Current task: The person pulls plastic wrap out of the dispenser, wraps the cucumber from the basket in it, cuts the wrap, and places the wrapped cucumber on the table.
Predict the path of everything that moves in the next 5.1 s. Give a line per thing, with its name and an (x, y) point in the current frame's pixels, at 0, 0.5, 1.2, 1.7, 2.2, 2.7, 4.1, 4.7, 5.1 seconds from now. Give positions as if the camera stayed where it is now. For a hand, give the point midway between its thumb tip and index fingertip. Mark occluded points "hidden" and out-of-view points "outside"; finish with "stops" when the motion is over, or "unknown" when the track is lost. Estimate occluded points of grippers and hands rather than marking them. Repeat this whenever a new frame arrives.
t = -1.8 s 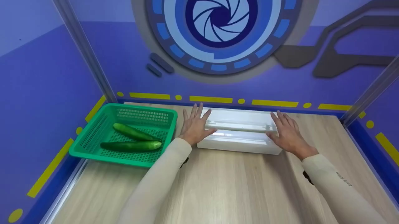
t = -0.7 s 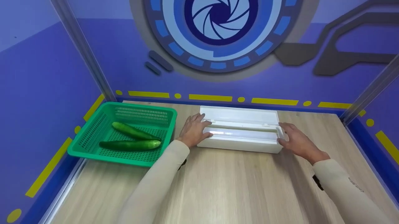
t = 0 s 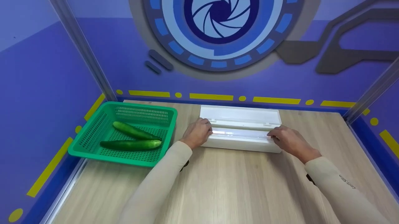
left hand: (213, 134) (216, 133) (215, 134) (214, 133) (215, 132) (216, 134) (216, 130) (213, 126) (213, 125)
right hand: (273, 140) (273, 138) (272, 141) (273, 136) (272, 132) (273, 133) (273, 132) (274, 131) (275, 129)

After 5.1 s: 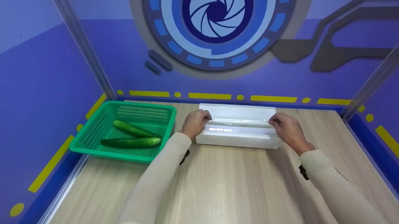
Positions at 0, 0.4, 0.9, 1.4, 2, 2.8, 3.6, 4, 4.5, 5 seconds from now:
clear plastic wrap sheet: (240, 124) (241, 124) (240, 124) (241, 123) (243, 122) (245, 122) (244, 130) (245, 138) (245, 149) (242, 159)
left hand: (211, 122) (213, 124) (212, 123) (213, 121) (213, 117) (213, 113) (211, 128) (211, 142) (212, 160) (210, 182)
right hand: (271, 124) (272, 124) (275, 123) (278, 121) (283, 120) (289, 117) (291, 133) (291, 146) (290, 162) (281, 186)

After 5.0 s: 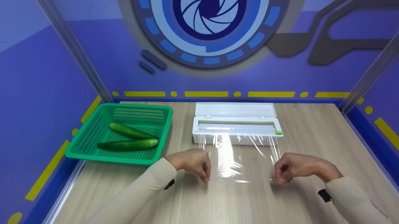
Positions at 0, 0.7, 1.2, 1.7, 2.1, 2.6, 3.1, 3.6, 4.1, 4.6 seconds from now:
left hand: (209, 182) (210, 187) (212, 182) (211, 185) (212, 185) (212, 184) (213, 186) (211, 186) (204, 175) (187, 145)
right hand: (282, 183) (276, 193) (272, 190) (272, 189) (270, 180) stops

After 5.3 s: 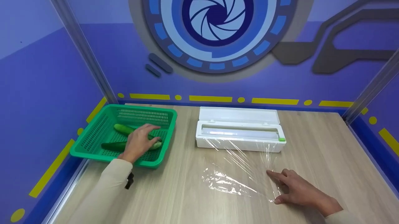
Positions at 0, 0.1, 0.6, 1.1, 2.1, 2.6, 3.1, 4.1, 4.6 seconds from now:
green cucumber: (131, 147) (131, 147) (132, 146) (132, 146) (149, 127) (171, 131) (195, 142) (235, 166) (242, 171)
left hand: (163, 135) (158, 136) (144, 146) (141, 147) (159, 128) (184, 132) (208, 144) (246, 169) (254, 175)

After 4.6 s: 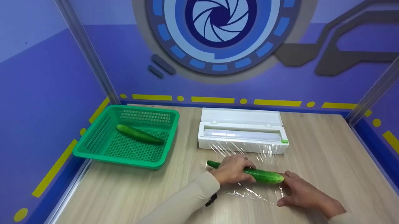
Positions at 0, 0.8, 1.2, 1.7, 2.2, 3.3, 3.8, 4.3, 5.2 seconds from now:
right hand: (277, 193) (274, 188) (275, 187) (283, 203) (285, 202) (288, 194) (290, 184) (281, 176) (279, 177)

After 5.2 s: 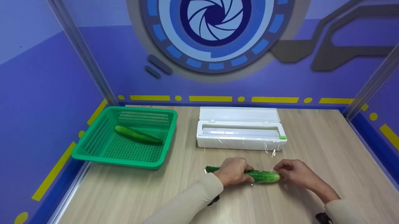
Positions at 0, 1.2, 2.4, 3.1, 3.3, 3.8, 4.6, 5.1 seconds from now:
left hand: (256, 179) (242, 172) (213, 183) (216, 179) (216, 175) (213, 168) stops
right hand: (278, 173) (273, 179) stops

